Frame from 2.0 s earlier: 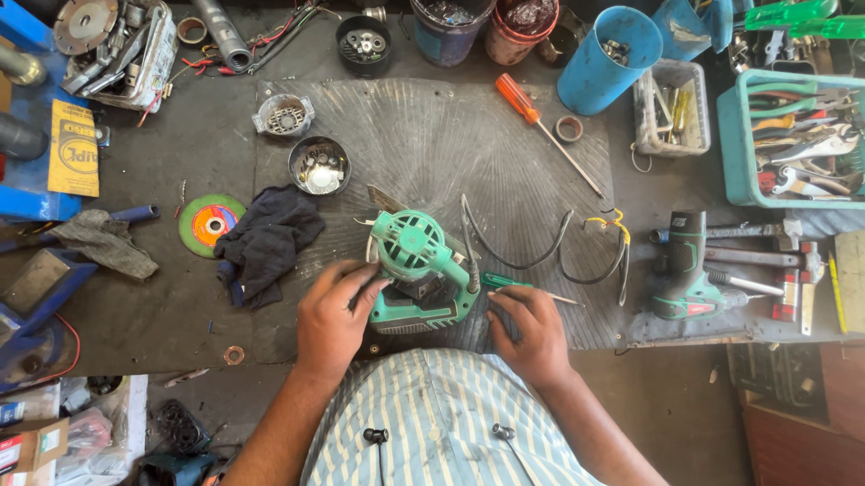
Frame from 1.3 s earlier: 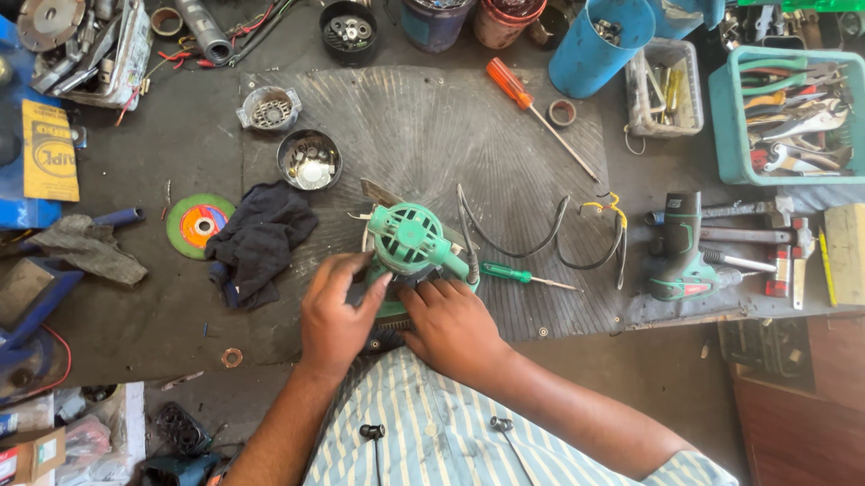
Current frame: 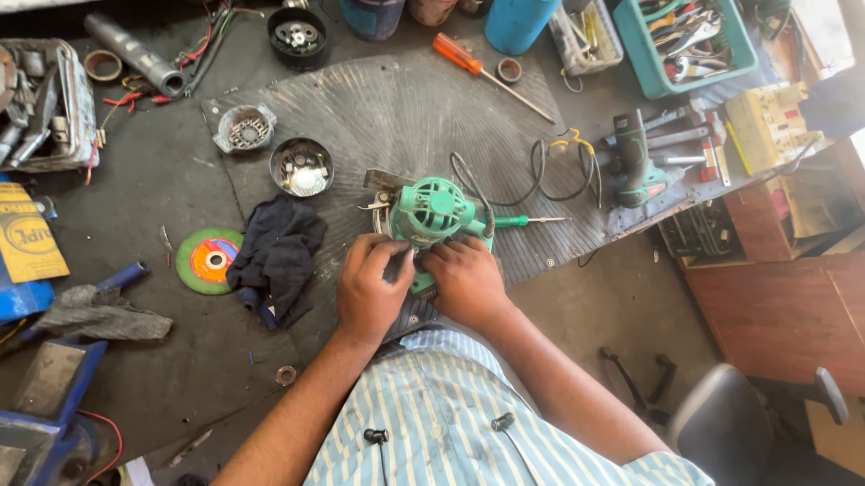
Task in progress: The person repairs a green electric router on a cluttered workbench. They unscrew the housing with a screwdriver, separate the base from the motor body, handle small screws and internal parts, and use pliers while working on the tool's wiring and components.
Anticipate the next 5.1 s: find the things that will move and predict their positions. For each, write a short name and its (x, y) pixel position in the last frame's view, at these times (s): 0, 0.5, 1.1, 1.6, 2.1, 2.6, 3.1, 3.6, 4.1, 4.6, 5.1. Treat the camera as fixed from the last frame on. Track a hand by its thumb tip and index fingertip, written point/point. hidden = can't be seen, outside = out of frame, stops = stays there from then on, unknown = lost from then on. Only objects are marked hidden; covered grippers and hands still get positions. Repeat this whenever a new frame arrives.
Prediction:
green electric router: (430, 220) (431, 222) (430, 221) (430, 222) (433, 213) (455, 224) (446, 201) (478, 207) (488, 190) (486, 184) (483, 192)
green plastic handle cover: hidden hidden hidden hidden hidden (449, 298) (443, 258) (466, 256) (481, 244) stops
left hand: (409, 255)/(402, 245) (413, 255)/(400, 251) (410, 257)/(401, 249) (416, 252)/(399, 251) (319, 193)/(313, 175) (401, 287)/(363, 229) (412, 235)/(396, 198) (438, 219)/(443, 157) (443, 207)/(438, 185) (447, 205)/(443, 180) (444, 208)/(438, 187)
right hand: (433, 287)/(426, 269) (427, 293)/(430, 274) (423, 288)/(428, 267) (425, 289)/(423, 266) (430, 288)/(436, 266) (506, 259)/(500, 258) (464, 258)/(429, 259) (493, 227)/(508, 150) (503, 198)/(487, 134) (514, 174)/(489, 133) (501, 170)/(484, 142)

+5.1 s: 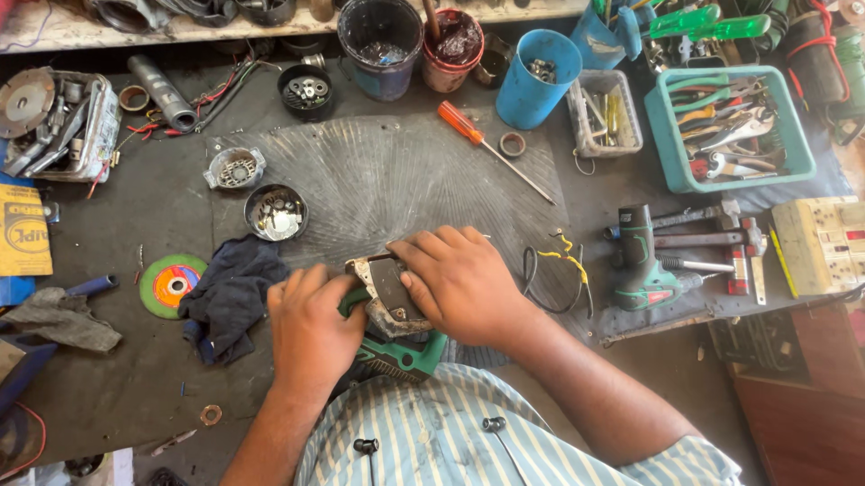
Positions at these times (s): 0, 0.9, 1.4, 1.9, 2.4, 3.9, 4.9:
green electric router: (395, 297) (379, 276) (378, 289) (382, 321) (381, 324) (371, 256) (391, 274)
green plastic handle cover: (392, 354) (364, 304) (350, 323) (360, 366) (356, 367) (350, 290) (345, 349)
left hand: (358, 303)/(354, 281) (413, 346)/(393, 332) (386, 346)/(358, 346) (344, 321)/(330, 301) (339, 321)/(324, 295) (422, 324)/(401, 305) (363, 377)/(342, 361)
right hand: (406, 282)/(398, 246) (383, 303)/(416, 223) (373, 330)/(393, 236) (393, 377)/(382, 265) (392, 378)/(382, 268) (358, 274)/(408, 200) (384, 258)/(397, 208)

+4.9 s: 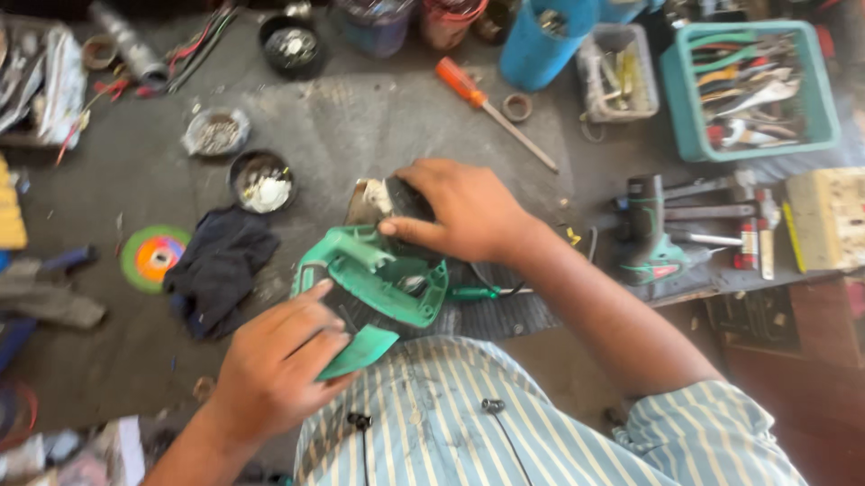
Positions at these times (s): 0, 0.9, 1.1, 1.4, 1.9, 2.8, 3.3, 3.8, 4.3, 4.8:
green electric router: (389, 250) (344, 299) (320, 290) (312, 264) (308, 266) (318, 242) (331, 230) (325, 222) (333, 210) (337, 216)
green plastic handle cover: (341, 328) (266, 315) (266, 316) (265, 329) (265, 335) (215, 302) stops
small black trigger switch: hidden (243, 345) (242, 344) (247, 356) (246, 365) hidden hidden hidden hidden hidden
left hand: (360, 360)/(338, 344) (185, 315)/(222, 313) (187, 328)/(217, 325) (211, 354)/(225, 346) (226, 373)/(233, 360) (289, 284)/(283, 255) (302, 280)/(297, 262) (308, 272)/(292, 243) (344, 220)/(322, 228) (349, 234)/(328, 235)
right hand: (381, 234)/(395, 178) (367, 339)/(337, 232) (341, 302)/(319, 197) (293, 258)/(301, 193) (266, 237)/(264, 204) (317, 274)/(332, 210) (328, 263)/(348, 213) (332, 256)/(346, 210) (333, 247)/(349, 205) (340, 252)/(356, 216)

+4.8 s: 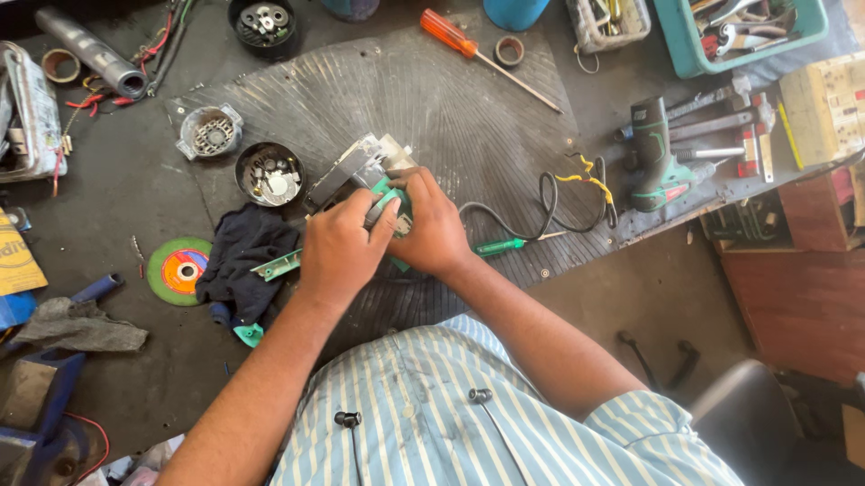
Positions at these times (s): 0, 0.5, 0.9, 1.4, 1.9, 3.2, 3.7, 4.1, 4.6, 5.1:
green electric router: (378, 189) (383, 192) (404, 212) (412, 207) (418, 199) (417, 164) (406, 168) stops
green plastic handle cover: (268, 290) (268, 290) (268, 290) (268, 290) (268, 290) (420, 274) (416, 267) (407, 284) (400, 288) (409, 292)
small black trigger switch: hidden hidden hidden hidden hidden (433, 277) (418, 282) (407, 286) (398, 291) (444, 278)
left hand: (397, 204)/(375, 209) (408, 215)/(387, 213) (351, 174)/(358, 197) (363, 155)/(373, 182) (379, 144)/(386, 167) (441, 289)/(416, 256) (425, 290)/(401, 287) (382, 296)/(366, 274) (390, 317)/(375, 286) (385, 326)/(370, 295)
right hand: (384, 224)/(394, 186) (386, 229)/(402, 187) (425, 267)/(447, 189) (445, 243)/(461, 175) (455, 222)/(472, 159) (443, 176)/(442, 86) (417, 185)/(400, 88) (494, 209)/(506, 185) (406, 313)/(407, 273) (446, 279)/(448, 288)

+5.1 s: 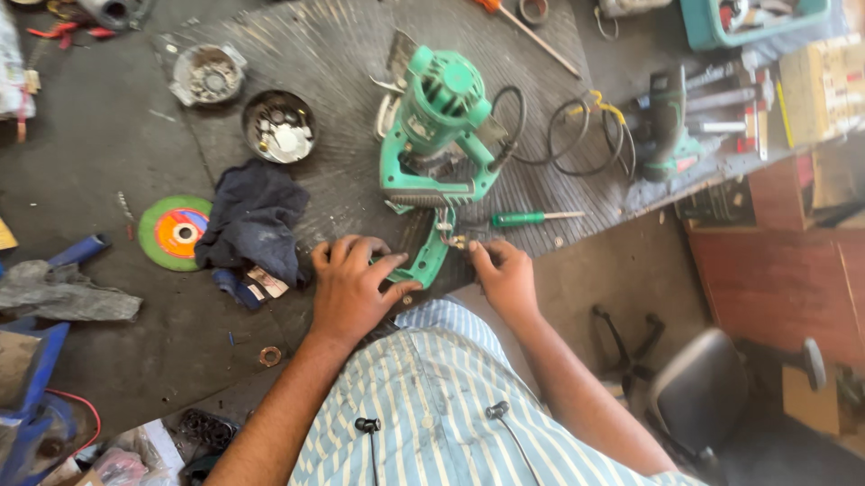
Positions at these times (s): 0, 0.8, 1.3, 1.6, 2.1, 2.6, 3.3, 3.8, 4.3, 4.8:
green plastic handle cover: (424, 259) (453, 243) (473, 242) (472, 241) (477, 224) (476, 239) (466, 246) (470, 243) (470, 249) (464, 243)
small black trigger switch: (469, 244) (474, 268) (488, 241) (495, 243) (492, 238) (487, 246) (483, 247) (480, 251) (478, 252) (470, 232)
left hand: (417, 290)/(400, 259) (444, 270)/(460, 248) (464, 251)/(471, 227) (471, 259)/(471, 235) (475, 248)/(474, 236) (461, 255)/(462, 238) (457, 251)/(452, 242) (456, 250)/(453, 243) (461, 253)/(456, 243) (453, 250)/(445, 240)
right hand: (472, 245)/(472, 254) (459, 276)/(475, 252) (486, 251)/(491, 227) (497, 255)/(498, 228) (495, 249)/(499, 224) (494, 262)/(487, 242) (484, 259)/(486, 243) (484, 263)/(488, 246) (488, 265)/(489, 246) (550, 228)/(556, 220)

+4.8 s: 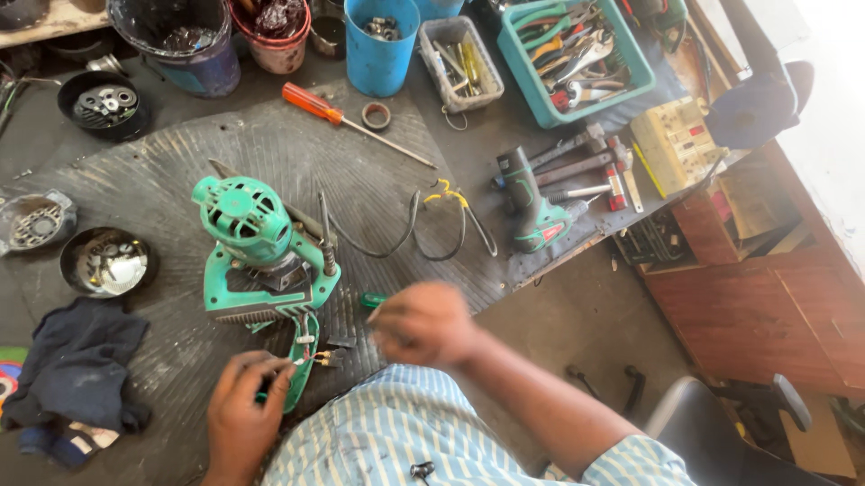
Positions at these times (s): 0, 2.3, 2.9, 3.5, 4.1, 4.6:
green plastic handle cover: (297, 362) (318, 329) (298, 372) stops
small black trigger switch: (331, 356) (331, 356) (323, 356) (315, 355) (327, 337) (327, 333)
yellow-handled long-nose pliers: hidden hidden (268, 353) (215, 434) (231, 417) (260, 405)
left hand: (291, 369)/(281, 360) (253, 340)/(253, 325) (277, 388)/(232, 332) (213, 464)/(187, 436) (199, 449)/(189, 412) (236, 440)/(223, 418)
right hand: (377, 333)/(378, 325) (610, 95)/(629, 78) (293, 335)/(302, 324) (284, 375)/(285, 355) (309, 363)/(305, 349) (314, 359)/(310, 344)

